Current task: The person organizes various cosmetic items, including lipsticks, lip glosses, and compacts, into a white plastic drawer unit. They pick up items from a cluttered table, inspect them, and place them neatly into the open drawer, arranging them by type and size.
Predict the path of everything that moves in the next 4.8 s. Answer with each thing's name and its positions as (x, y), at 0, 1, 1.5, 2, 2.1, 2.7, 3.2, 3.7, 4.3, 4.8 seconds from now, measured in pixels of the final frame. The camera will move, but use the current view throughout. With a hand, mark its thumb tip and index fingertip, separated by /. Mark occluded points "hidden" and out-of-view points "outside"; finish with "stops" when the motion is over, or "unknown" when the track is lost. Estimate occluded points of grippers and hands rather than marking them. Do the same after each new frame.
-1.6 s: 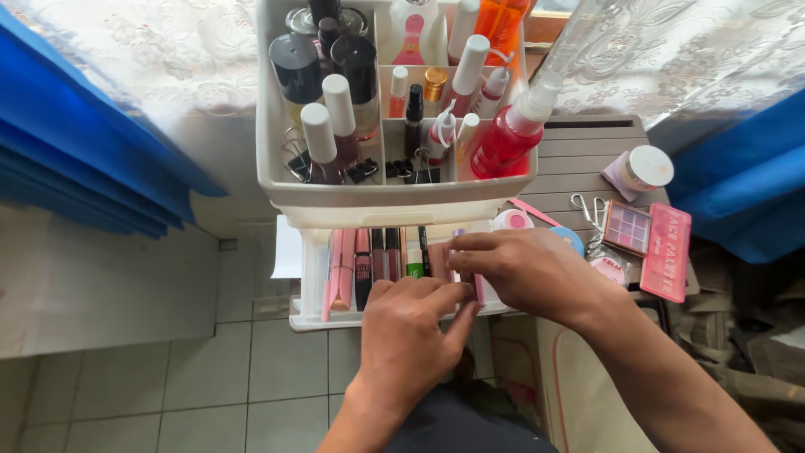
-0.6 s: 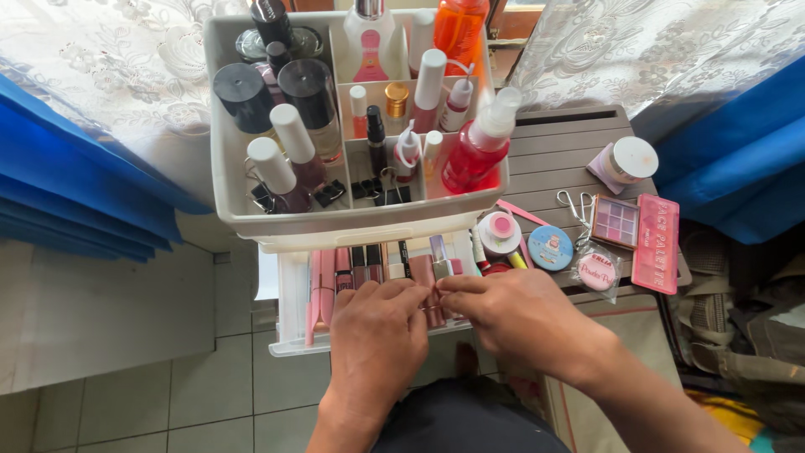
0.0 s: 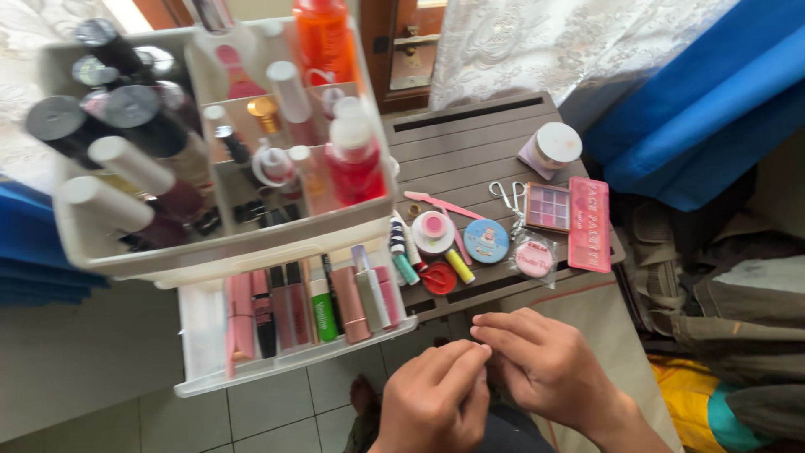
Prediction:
slim pale makeup pencil: hidden (389, 199) (386, 195) (387, 204) (387, 198) (481, 212) (450, 250) (297, 328) (283, 312) (280, 305)
white jar with pink top: (433, 230) (447, 224) (453, 218) stops
left hand: (477, 369)/(481, 346) (457, 291)/(402, 257) (462, 292)/(418, 249) (465, 297)/(436, 264) (466, 295)/(440, 263) (464, 268)/(461, 249) (421, 302)/(425, 292) (274, 307)/(264, 288) (275, 318)/(286, 308) (284, 318)/(298, 300)
right hand: (494, 356)/(478, 330) (452, 251)/(440, 204) (402, 199)/(404, 200) (395, 208)/(403, 208) (395, 204)/(404, 206) (481, 238)/(466, 227) (468, 222)/(464, 210) (351, 359)/(352, 330) (301, 326)/(321, 305) (306, 325)/(323, 314)

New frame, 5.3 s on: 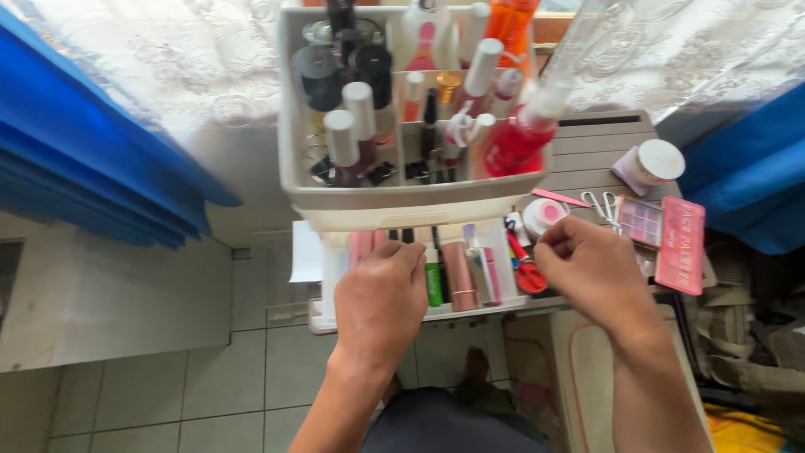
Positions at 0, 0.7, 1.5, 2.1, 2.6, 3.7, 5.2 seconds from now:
left hand: (419, 258)/(422, 252) (491, 230)/(486, 229) (552, 220)/(548, 211) (529, 218)/(525, 212) (506, 228)/(498, 219) (526, 225)/(519, 212) (441, 261)/(424, 244)
right hand: (540, 249)/(545, 246) (485, 243)/(471, 202) (487, 212)/(490, 198) (477, 229)/(475, 194) (467, 203)/(474, 201) (539, 244)/(523, 208) (496, 263)/(489, 257)

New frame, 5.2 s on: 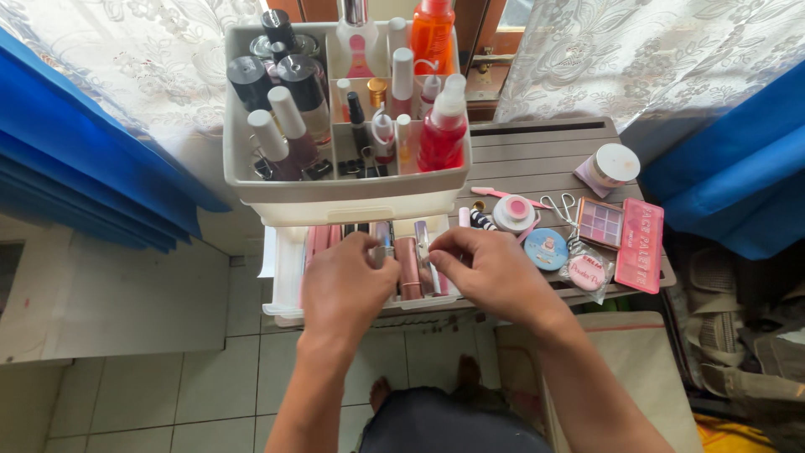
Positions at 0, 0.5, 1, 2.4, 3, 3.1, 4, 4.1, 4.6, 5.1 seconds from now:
white jar with pink top: (514, 211) (514, 211) (514, 211) (514, 211) (514, 211) (514, 211) (514, 211) (514, 211) (537, 200) (526, 174)
silver tube with clear lilac cap: (384, 239) (387, 242) (403, 264) stops
left hand: (386, 256)/(374, 241) (395, 254)/(377, 239) (310, 245)/(320, 241) (446, 311)/(449, 290) (558, 321)/(568, 301) (564, 313)/(569, 294) (561, 263)/(558, 248) (551, 265)/(548, 252) (539, 264)/(534, 252) (544, 280)/(539, 276)
right hand: (437, 258)/(434, 253) (416, 265)/(416, 257) (426, 249)/(422, 236) (469, 274)/(468, 260) (565, 291)/(568, 274) (575, 282)/(581, 268) (558, 218)/(568, 199) (538, 228)/(540, 192) (534, 222)/(537, 178) (524, 192)/(530, 153)

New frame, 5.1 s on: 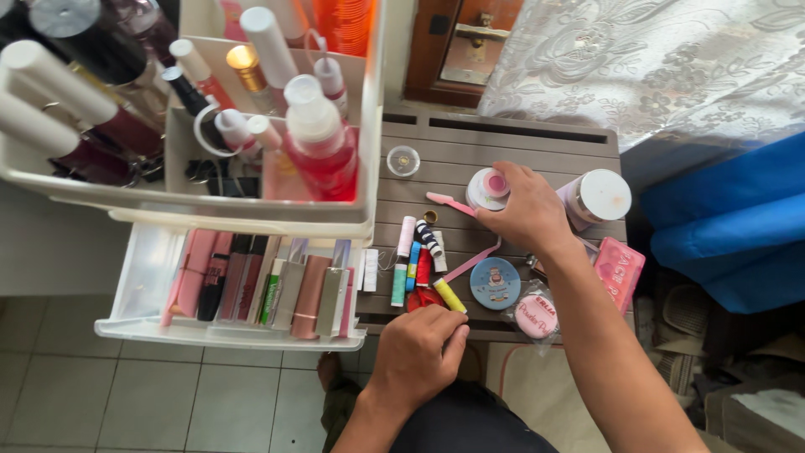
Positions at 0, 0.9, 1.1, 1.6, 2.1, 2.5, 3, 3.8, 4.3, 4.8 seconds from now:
translucent drawer of lipsticks: (237, 284) (237, 284) (237, 284) (237, 284) (237, 284) (231, 287) (233, 255) (223, 249) stops
translucent divided bottom drawer: hidden hidden hidden hidden hidden hidden (236, 312) (236, 312) (239, 284) (168, 288)
left hand: (465, 329)/(462, 322) (451, 352)/(451, 345) (452, 350)/(455, 339) (391, 393)/(399, 381) (254, 384)/(248, 377) (224, 361)/(219, 357) (198, 286)/(196, 284) (141, 330)/(115, 291) (177, 300)/(152, 270) (117, 260)/(45, 200)
right hand: (481, 210)/(500, 164) (532, 293)/(556, 259) (538, 312)/(561, 283) (491, 326)/(509, 298) (343, 354)/(366, 310) (342, 327)/(357, 289) (339, 273)/(369, 241) (342, 360)/(366, 297) (360, 303)/(376, 283) (343, 278)/(382, 227)

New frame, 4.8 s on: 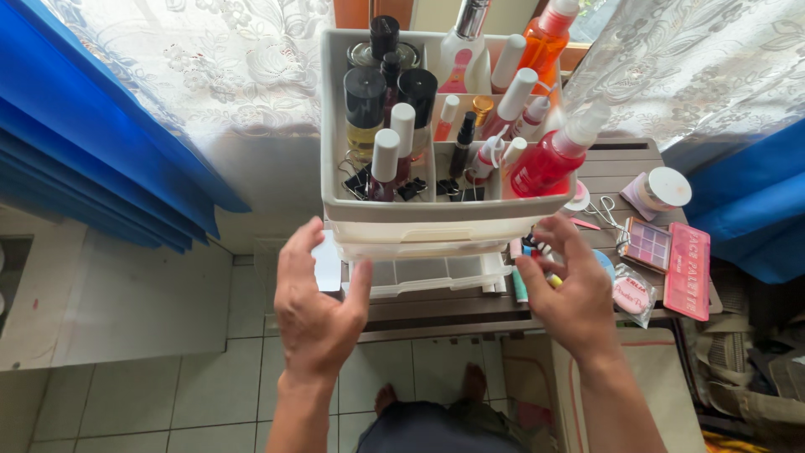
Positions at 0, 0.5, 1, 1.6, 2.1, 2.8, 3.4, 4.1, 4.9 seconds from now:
translucent divided top drawer: (434, 232) (440, 234) (445, 258) (446, 278) (446, 287) stops
white jar with pink top: (577, 195) (577, 195) (577, 195) (577, 195) (577, 195) (572, 196) (606, 202) (396, 294) (378, 290)
left hand: (364, 264)/(316, 221) (374, 253)/(333, 216) (358, 290)/(332, 280) (358, 332)/(329, 318) (456, 393)/(450, 404) (649, 360)/(653, 350) (676, 327)/(679, 312) (374, 376)/(304, 375) (388, 353)/(334, 318)
right hand: (521, 260)/(543, 216) (526, 245)/(549, 203) (554, 289)/(565, 266) (557, 326)/(566, 303) (590, 332)/(594, 306) (565, 214)/(585, 177) (599, 231)/(607, 179) (423, 334)/(360, 279) (412, 316)/(358, 261)

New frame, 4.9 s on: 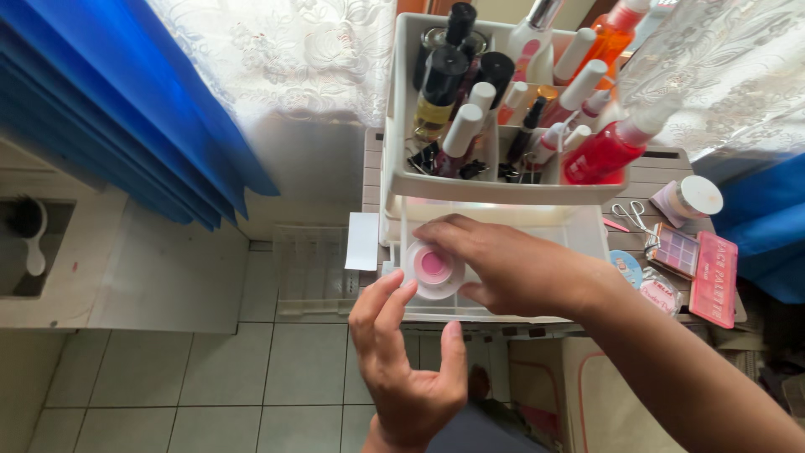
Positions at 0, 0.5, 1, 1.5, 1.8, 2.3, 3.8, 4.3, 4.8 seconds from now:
round jar with white lid: (694, 198) (694, 198) (694, 198) (700, 198) (696, 195) (742, 195) (508, 272) (505, 274) (514, 269)
left hand: (450, 324)/(408, 283) (453, 326)/(414, 298) (669, 423)/(689, 407) (605, 348)/(607, 345) (577, 331)/(582, 327) (537, 327)/(550, 320) (465, 328)/(487, 310) (452, 322)/(472, 303) (475, 330)/(490, 303)
right hand: (467, 293)/(418, 236) (480, 296)/(449, 239) (686, 315)/(696, 268) (678, 213)/(730, 186) (666, 209)/(717, 181) (735, 228)/(721, 170) (531, 313)/(486, 229) (545, 296)/(500, 228) (564, 277)/(528, 232)

